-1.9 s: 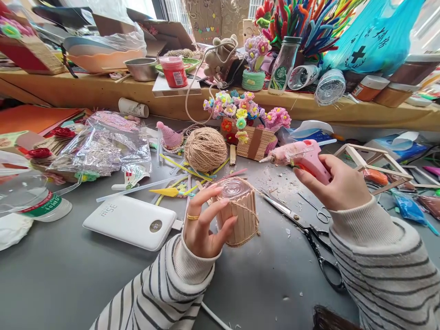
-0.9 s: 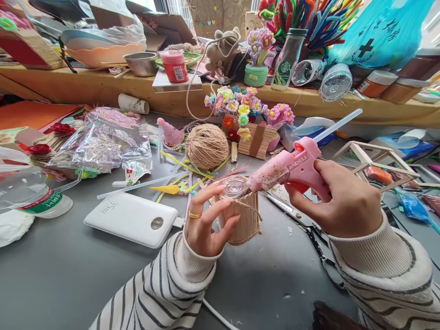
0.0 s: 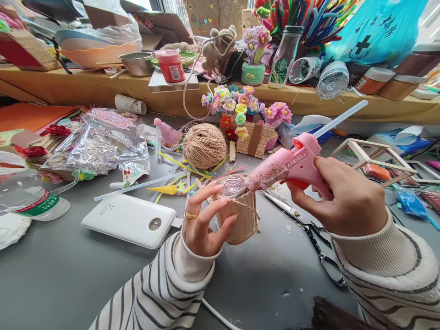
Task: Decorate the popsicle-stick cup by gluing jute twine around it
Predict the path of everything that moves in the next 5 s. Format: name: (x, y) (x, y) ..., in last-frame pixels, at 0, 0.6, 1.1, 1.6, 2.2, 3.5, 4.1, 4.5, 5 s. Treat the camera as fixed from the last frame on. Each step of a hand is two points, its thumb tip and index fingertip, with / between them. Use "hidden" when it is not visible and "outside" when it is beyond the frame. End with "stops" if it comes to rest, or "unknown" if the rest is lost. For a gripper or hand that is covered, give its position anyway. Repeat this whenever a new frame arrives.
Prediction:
pink hot glue gun: (294, 163) (298, 162) (300, 161) (304, 160) (309, 159) (317, 155) (319, 155) stops
right hand: (289, 179)/(297, 173) (291, 178)/(305, 179) (295, 177)/(304, 175) (299, 175)/(306, 174) (302, 175)/(311, 172) (317, 170)/(316, 165) (316, 170)/(321, 159) (316, 168)/(321, 162) (316, 168)/(322, 159)

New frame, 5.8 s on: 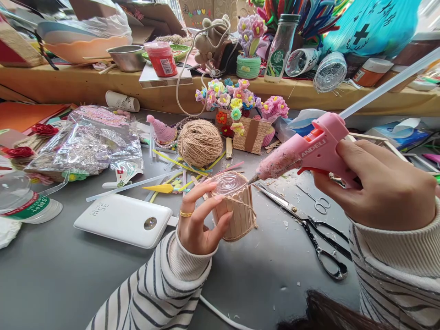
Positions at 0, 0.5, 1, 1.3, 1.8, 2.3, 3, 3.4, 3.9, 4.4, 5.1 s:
pink hot glue gun: (316, 148) (314, 148) (313, 145) (298, 147) (277, 161) (268, 161) stops
jute twine strand: (241, 204) (241, 203) (242, 205) (241, 205) (241, 205) (241, 204) (244, 196) (243, 191) stops
right hand: (313, 162)/(319, 158) (311, 163)/(317, 148) (299, 162)/(314, 156) (289, 158)/(302, 169) (273, 172)/(280, 171) (273, 207)/(265, 198) (266, 198)/(260, 201) (269, 187)/(261, 191) (269, 189)/(261, 191) (259, 179)/(258, 182) (259, 183)/(256, 183)

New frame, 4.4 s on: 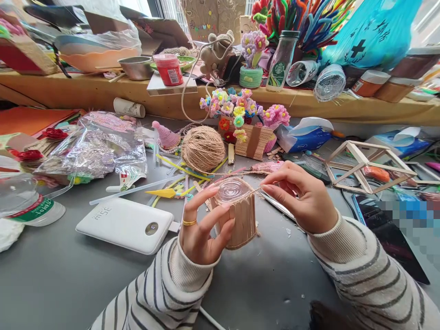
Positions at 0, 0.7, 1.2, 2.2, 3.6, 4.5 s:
right hand: (263, 185)/(261, 188) (262, 189)/(259, 189) (260, 191)/(257, 192) (258, 196)/(255, 200) (262, 196)/(248, 197) (260, 196)/(252, 197)

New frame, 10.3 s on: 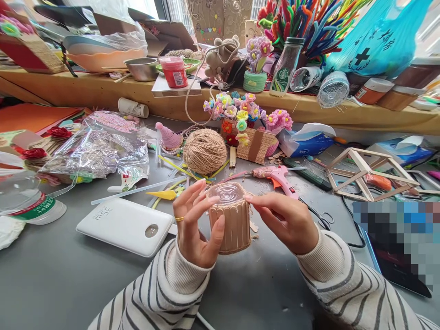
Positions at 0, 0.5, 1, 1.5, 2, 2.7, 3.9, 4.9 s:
popsicle-stick cup: (230, 218) (228, 216) (228, 216) (228, 218) (229, 218) (230, 218) (226, 212) (220, 224)
pink hot glue gun: (274, 174) (274, 174) (274, 174) (274, 174) (274, 174) (274, 174) (274, 174) (283, 169)
jute twine strand: (239, 202) (239, 205) (239, 204) (239, 204) (240, 204) (251, 201) (252, 209) (239, 191)
left hand: (219, 217)/(215, 198) (249, 220)/(206, 177) (240, 216)/(206, 178) (235, 213)/(210, 179) (239, 210)/(210, 180) (236, 211)/(210, 180) (237, 224)/(219, 186) (222, 200)/(205, 182)
right hand: (259, 207)/(243, 204) (258, 209)/(242, 208) (259, 209)/(241, 206) (258, 210)/(243, 208) (259, 210)/(246, 209) (263, 203)/(257, 191) (274, 187)/(288, 190) (283, 178)/(291, 175)

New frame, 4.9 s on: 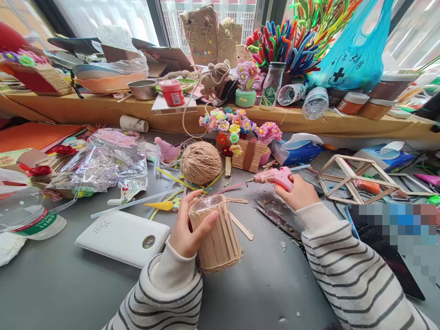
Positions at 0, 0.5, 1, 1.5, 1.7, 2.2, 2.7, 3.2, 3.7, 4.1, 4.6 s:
popsicle-stick cup: (215, 233) (213, 233) (214, 232) (211, 226) stops
pink hot glue gun: (276, 177) (289, 171) (286, 176) (275, 182) (274, 183) (274, 183) (277, 182) (279, 182) (280, 182) stops
jute twine strand: (232, 200) (231, 200) (230, 200) (222, 204) stops
left hand: (216, 209)/(201, 193) (210, 208)/(199, 193) (210, 210)/(197, 192) (210, 216)/(187, 191) (209, 219)/(185, 192) (216, 219)/(200, 194) (215, 217)/(201, 193) (216, 217)/(201, 193) (216, 218)/(201, 194) (219, 220)/(201, 193) (216, 218)/(200, 193)
right hand: (276, 186)/(284, 182) (287, 179)/(295, 178) (280, 186)/(302, 197) (271, 193)/(293, 205) (269, 194)/(291, 207) (269, 194)/(293, 208) (273, 194)/(293, 208) (275, 195)/(295, 209) (278, 196)/(300, 211) stops

